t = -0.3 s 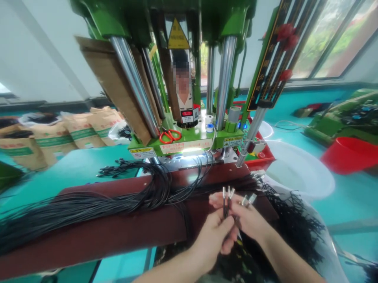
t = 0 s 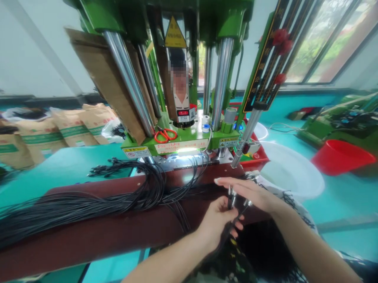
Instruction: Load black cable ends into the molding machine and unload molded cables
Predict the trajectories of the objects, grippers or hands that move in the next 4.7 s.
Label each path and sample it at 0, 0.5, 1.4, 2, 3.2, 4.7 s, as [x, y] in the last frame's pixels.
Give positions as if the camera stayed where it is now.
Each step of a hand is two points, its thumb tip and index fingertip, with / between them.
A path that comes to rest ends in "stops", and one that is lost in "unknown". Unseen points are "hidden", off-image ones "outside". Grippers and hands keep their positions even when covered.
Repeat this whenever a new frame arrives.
bunch of black cables with metal plugs: [230, 220] [231, 228] [208, 210] [215, 220] [218, 224] [216, 222]
metal plug holder bar: hidden hidden [217, 166] [230, 181] [226, 181] [222, 182]
left hand: [241, 210]/[234, 209] [240, 195]/[242, 203] [212, 188]/[210, 193] [231, 199]/[224, 203] [230, 199]/[224, 201] [226, 189]/[221, 196]
right hand: [234, 184]/[221, 179] [228, 194]/[213, 190] [218, 172]/[214, 168] [239, 192]/[232, 187] [236, 194]/[232, 188] [233, 200]/[229, 189]

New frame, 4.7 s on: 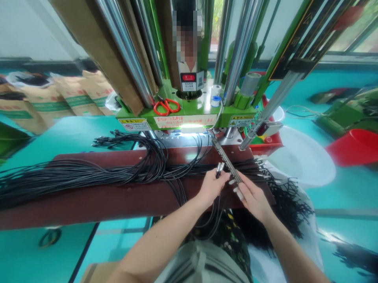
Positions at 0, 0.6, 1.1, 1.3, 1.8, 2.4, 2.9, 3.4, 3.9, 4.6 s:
bunch of black cables with metal plugs: [217, 203] [220, 200] [218, 199] [217, 199] [217, 199] [216, 197] [215, 196] [215, 197] [221, 183] [218, 179]
metal plug holder bar: [228, 164] [232, 167] [230, 166] [231, 167] [232, 169] [231, 168] [229, 170] [229, 171] [226, 156] [212, 152]
right hand: [239, 184]/[235, 172] [242, 180]/[238, 172] [241, 180]/[237, 171] [241, 180]/[237, 172] [241, 180]/[236, 172] [242, 180]/[237, 172] [241, 182]/[235, 173] [243, 187]/[235, 176] [244, 165]/[240, 160] [233, 158]/[228, 152]

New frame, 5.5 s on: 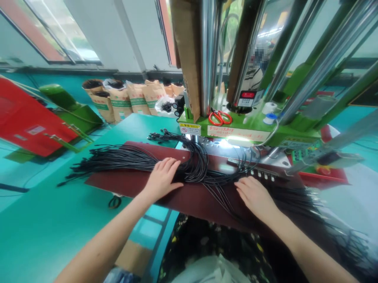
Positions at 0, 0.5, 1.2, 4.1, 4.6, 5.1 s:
bunch of black cables with molded plugs: [239, 167] [239, 167] [239, 167] [241, 155] [241, 152] [252, 162]
left hand: [183, 180]/[182, 162] [177, 169]/[174, 163] [173, 173]/[173, 166] [243, 140]/[246, 140] [242, 135]/[250, 135] [256, 148]/[261, 150]
right hand: [240, 188]/[235, 186] [233, 186]/[228, 186] [226, 185]/[219, 184] unknown

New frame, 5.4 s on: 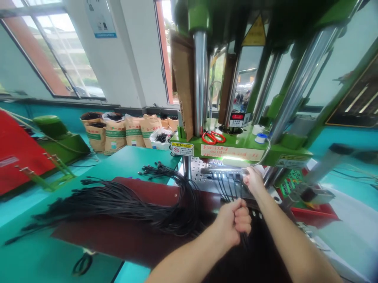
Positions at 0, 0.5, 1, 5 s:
bunch of black cables with metal plugs: [244, 229] [244, 229] [244, 229] [225, 201]
bunch of black cables with molded plugs: [237, 208] [135, 171] [168, 174] hidden
metal plug holder bar: [227, 171] [239, 184] [239, 192] hidden
left hand: [241, 200]/[242, 206] [140, 161]/[144, 165] [171, 165]/[167, 173] [226, 169]/[225, 170]
right hand: [245, 165]/[247, 169] [255, 181]/[254, 181] [259, 200]/[256, 196] [228, 166]/[225, 165]

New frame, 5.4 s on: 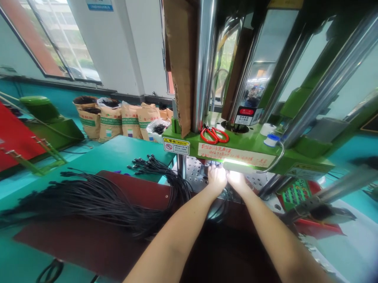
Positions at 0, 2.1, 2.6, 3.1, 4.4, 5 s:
bunch of black cables with metal plugs: [220, 206] hidden [229, 211] stops

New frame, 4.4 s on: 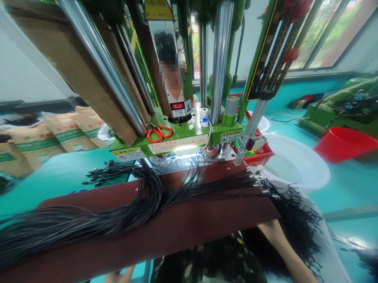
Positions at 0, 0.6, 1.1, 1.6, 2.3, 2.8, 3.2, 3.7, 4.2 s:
bunch of black cables with metal plugs: hidden hidden [223, 188] [224, 182] [238, 213] [246, 231] [250, 215] [241, 218] [232, 197]
left hand: [134, 254]/[129, 253] [131, 269]/[122, 260] [208, 205]/[206, 188] [207, 183]/[208, 184] [200, 230]/[207, 222] [215, 212]/[217, 209] [219, 184]/[218, 185] [223, 231]/[226, 223] [242, 198]/[240, 206]
right hand: [255, 216]/[256, 213] [259, 218]/[258, 209] [279, 206]/[276, 197] [289, 211]/[284, 203] [257, 190]/[246, 181] [244, 203]/[234, 200] [257, 194]/[248, 193] [239, 197]/[228, 201] [239, 166]/[228, 158]

